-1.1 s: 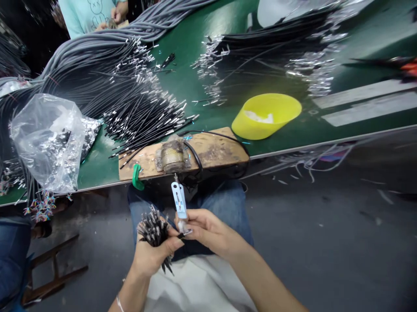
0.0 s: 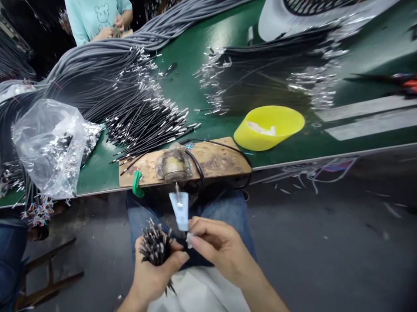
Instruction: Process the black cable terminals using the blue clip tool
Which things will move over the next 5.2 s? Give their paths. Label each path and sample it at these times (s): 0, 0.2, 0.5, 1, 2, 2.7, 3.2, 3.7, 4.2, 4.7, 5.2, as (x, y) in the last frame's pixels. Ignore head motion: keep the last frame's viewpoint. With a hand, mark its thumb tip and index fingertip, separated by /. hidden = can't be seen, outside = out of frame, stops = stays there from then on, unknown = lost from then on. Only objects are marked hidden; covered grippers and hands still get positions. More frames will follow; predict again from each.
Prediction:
bundle of black cables: (157, 248) (156, 256) (162, 253) (162, 255) (152, 248) (155, 253) (162, 266) (161, 263) (159, 252) (154, 250) (151, 241)
left hand: (180, 249)/(176, 248) (174, 251)/(184, 257) (183, 251)/(182, 247) (180, 250)/(186, 261) (179, 249)/(175, 246) (179, 250)/(177, 246) (182, 259)/(181, 257) (180, 257)/(183, 265) (178, 245)/(181, 256) (182, 253)/(179, 253) (179, 237)/(180, 241)
right hand: (187, 231)/(195, 247) (178, 223)/(188, 240) (177, 238)/(177, 248) (186, 238)/(177, 247) (188, 195)/(171, 203) (206, 208)/(201, 221) (179, 242)/(182, 256) (186, 244)/(179, 248) (187, 242)/(183, 249) (188, 225)/(187, 231) (184, 194)/(168, 207)

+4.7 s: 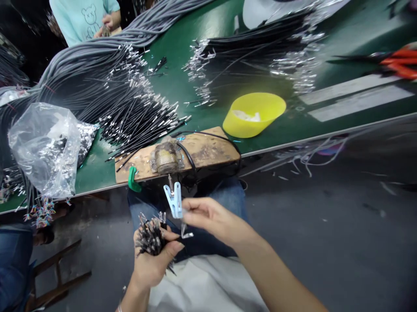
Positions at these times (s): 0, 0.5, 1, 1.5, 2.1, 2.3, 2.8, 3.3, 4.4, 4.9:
bundle of black cables: (152, 240) (148, 231) (154, 241) (157, 246) (156, 246) (157, 244) (155, 245) (146, 241) (163, 261) (153, 242)
left hand: (179, 240)/(176, 241) (174, 225)/(176, 229) (177, 240)/(176, 241) (180, 244)/(178, 255) (176, 244)/(178, 251) (176, 244)/(182, 254) (175, 239)/(179, 252) (176, 239)/(171, 239) (168, 242)/(172, 237) (171, 234)/(178, 242)
right hand: (180, 212)/(181, 219) (175, 183)/(161, 197) (186, 224)/(185, 231) (170, 223)/(180, 234) (174, 225)/(170, 235) (176, 231)/(173, 233) (181, 232)/(178, 238) (173, 192)/(173, 202) (178, 225)/(180, 236) (175, 220)/(179, 219)

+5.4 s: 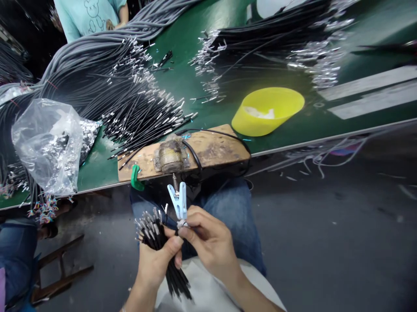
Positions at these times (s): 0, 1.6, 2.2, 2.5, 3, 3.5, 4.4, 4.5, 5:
bundle of black cables: (158, 240) (153, 247) (150, 244) (160, 246) (157, 245) (158, 243) (148, 240) (146, 238) (151, 234)
left hand: (178, 235)/(178, 241) (181, 241)/(178, 241) (169, 236)/(175, 236) (180, 245)/(180, 262) (174, 236)/(173, 241) (176, 239)/(177, 250) (177, 240)/(172, 240) (175, 238)/(170, 236) (178, 231)/(176, 235)
right hand: (179, 225)/(182, 235) (190, 226)/(189, 238) (174, 220)/(170, 219) (170, 229)/(172, 230) (178, 221)/(177, 237) (178, 229)/(180, 237) (175, 189)/(182, 202) (167, 185)/(173, 200) (197, 191)/(193, 212)

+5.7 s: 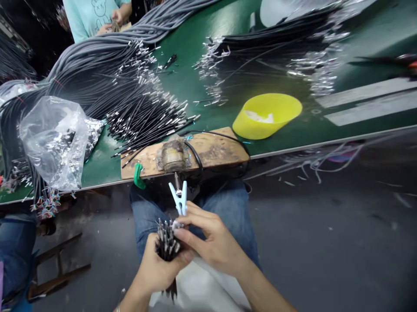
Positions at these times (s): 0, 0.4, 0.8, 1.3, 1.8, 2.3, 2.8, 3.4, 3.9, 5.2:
bundle of black cables: (167, 245) (159, 240) (161, 237) (162, 233) (150, 234) (152, 226) (152, 235) (158, 239) (161, 237) (154, 226)
left hand: (187, 248)/(181, 246) (179, 235)/(176, 236) (177, 232)/(180, 245) (181, 226)/(179, 240) (179, 237)/(175, 235) (178, 226)/(173, 226) (174, 230)/(177, 228) (176, 233)/(175, 235) (171, 226)/(178, 240) (178, 227)/(173, 225)
right hand: (175, 224)/(179, 235) (184, 222)/(179, 235) (187, 217)/(178, 227) (186, 216)/(183, 225) (186, 182)/(173, 192) (191, 178)/(173, 191) (183, 219)/(194, 238) (179, 221)/(178, 234) (181, 219)/(172, 224) (189, 181)/(168, 191)

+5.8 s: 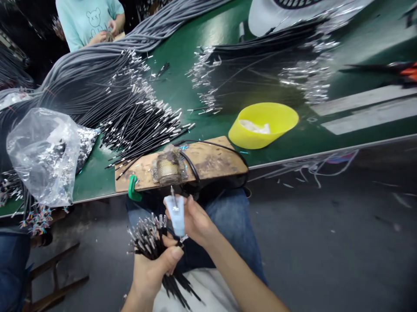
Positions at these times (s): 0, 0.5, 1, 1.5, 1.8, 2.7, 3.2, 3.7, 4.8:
bundle of black cables: (154, 246) (157, 252) (144, 255) (150, 244) (150, 253) (156, 261) (154, 264) (157, 262) (150, 259)
left hand: (176, 246)/(175, 249) (172, 250)/(173, 262) (171, 249)/(171, 248) (174, 240)/(173, 241) (176, 252)/(174, 252) (174, 257)/(179, 266) (172, 258)/(171, 255) (168, 253)/(176, 260) (168, 246)/(168, 255)
right hand: (188, 197)/(168, 206) (183, 259)/(175, 248) (181, 196)/(156, 205) (177, 195)/(163, 212) (196, 210)/(179, 225) (169, 230)/(174, 238) (170, 243)/(174, 257) (176, 238)/(173, 255) (176, 242)/(176, 250)

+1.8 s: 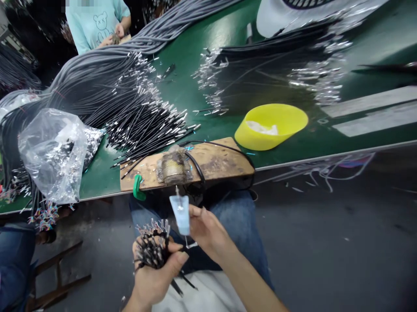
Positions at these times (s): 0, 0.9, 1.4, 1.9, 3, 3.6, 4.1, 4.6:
bundle of black cables: (154, 251) (160, 260) (158, 263) (161, 260) (154, 257) (156, 253) (149, 256) (152, 257)
left hand: (180, 252)/(178, 251) (178, 256)/(183, 265) (176, 257)/(175, 255) (172, 251)/(180, 260) (173, 245)/(172, 254) (183, 263)/(171, 254) (182, 251)/(178, 253) (181, 251)/(176, 255)
right hand: (201, 210)/(184, 225) (174, 229)/(178, 238) (175, 241)/(178, 256) (180, 237)/(178, 254) (180, 241)/(181, 249) (188, 251)/(190, 258) (184, 200)/(170, 211) (196, 212)/(182, 222)

